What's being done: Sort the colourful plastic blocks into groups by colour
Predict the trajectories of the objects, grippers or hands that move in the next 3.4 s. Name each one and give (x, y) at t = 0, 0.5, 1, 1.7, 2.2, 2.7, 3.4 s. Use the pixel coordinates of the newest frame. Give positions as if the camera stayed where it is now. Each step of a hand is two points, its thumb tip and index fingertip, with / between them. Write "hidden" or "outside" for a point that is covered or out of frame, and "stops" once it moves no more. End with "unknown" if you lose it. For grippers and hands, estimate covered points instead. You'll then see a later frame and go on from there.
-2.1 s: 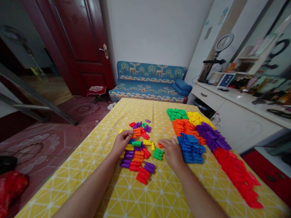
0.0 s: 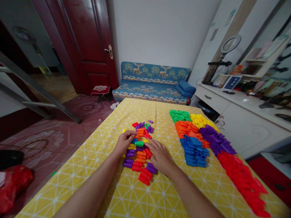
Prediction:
yellow block: (146, 141) (156, 146) (171, 132) (206, 114) hidden hidden hidden
right hand: (154, 156)/(145, 145) (156, 147)/(156, 143) (174, 136)/(174, 133) (207, 117)/(208, 114) (207, 115)/(204, 116) (205, 111)/(203, 112) (156, 149)/(157, 139)

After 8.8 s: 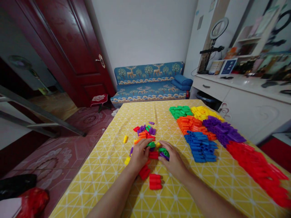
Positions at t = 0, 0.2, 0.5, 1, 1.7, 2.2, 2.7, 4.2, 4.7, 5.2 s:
green block cluster: (152, 145) (154, 146) (160, 152) (157, 146) (145, 139) (158, 150) (186, 111) hidden hidden hidden
blue block: hidden hidden (157, 161) (162, 149) (158, 159) (156, 165) stops
left hand: (149, 147)/(154, 140) (151, 147)/(154, 143) (158, 152)/(158, 147) (156, 148)/(155, 139) (145, 140)/(144, 136) (161, 155)/(158, 155) (156, 153)/(161, 151) (157, 154)/(160, 154) (163, 165)/(164, 151) (160, 160)/(163, 150)
right hand: (162, 156)/(159, 141) (159, 155)/(158, 141) (162, 154)/(162, 145) (162, 152)/(162, 144) (157, 159)/(154, 153) (159, 157)/(160, 145) (182, 117)/(179, 112) (163, 163)/(158, 153) (165, 160)/(161, 152) (165, 156)/(161, 151)

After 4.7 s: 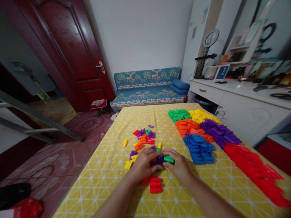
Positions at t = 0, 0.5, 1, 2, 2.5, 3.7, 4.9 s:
green three-prong block: (169, 160) (168, 158) (168, 157) (169, 158) (174, 140) hidden hidden
left hand: (163, 168)/(164, 155) (160, 164)/(162, 153) (161, 165)/(163, 158) (159, 161)/(161, 157) (157, 159)/(160, 155) (157, 158)/(160, 155) (159, 161)/(160, 155)
right hand: (165, 163)/(161, 155) (164, 159)/(160, 154) (166, 157)/(162, 149) (168, 158)/(167, 151) (175, 142)/(173, 137) (156, 134)/(152, 129) (163, 155)/(153, 146)

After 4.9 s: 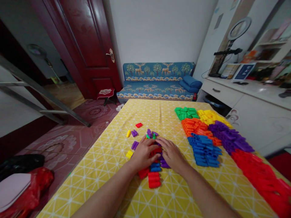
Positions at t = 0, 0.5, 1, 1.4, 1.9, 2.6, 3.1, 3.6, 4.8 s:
purple block: hidden (166, 145) (169, 149) (169, 149) (210, 128) (245, 143) hidden hidden hidden
purple block: (165, 163) (165, 163) (165, 163) (165, 163) (165, 163) (165, 163) (165, 163) (162, 160) (165, 154)
left hand: (160, 155)/(162, 150) (159, 153)/(162, 151) (158, 151)/(160, 150) (158, 151)/(161, 151) (157, 150)/(161, 150) (158, 150)/(160, 150) (157, 151)/(160, 150) (157, 149)/(159, 150) (158, 151)/(160, 152)
right hand: (165, 151)/(155, 140) (171, 142)/(167, 140) (167, 151)/(166, 145) (169, 153)/(166, 146) (207, 131)/(208, 124) (246, 146)/(245, 139) (250, 142)/(251, 132) (161, 166)/(155, 154) (163, 157)/(164, 145)

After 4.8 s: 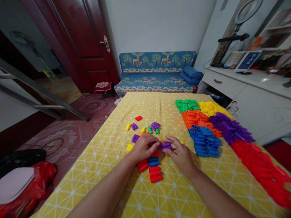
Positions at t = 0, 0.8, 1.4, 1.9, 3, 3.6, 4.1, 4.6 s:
purple block: (165, 146) (164, 145) (194, 130) (240, 120) hidden hidden hidden hidden
single green peg: (173, 144) (173, 144) (173, 144) (173, 144) hidden (166, 139) (166, 138) (165, 140)
single green peg: (150, 130) (150, 130) (150, 130) (150, 130) (150, 130) (148, 128) (154, 128) (161, 128)
left hand: (159, 144)/(161, 145) (163, 152)/(159, 149) (162, 151)/(163, 148) (162, 147)/(163, 146) (160, 145)/(161, 145) (154, 137)/(156, 137) (149, 132)/(154, 129) (163, 129)/(166, 128)
right hand: (164, 149)/(165, 137) (167, 146)/(166, 139) (192, 134)/(195, 125) (238, 122)/(241, 120) (163, 138)/(155, 131) (164, 137)/(163, 137) (163, 136)/(163, 137) (164, 132)/(163, 129)

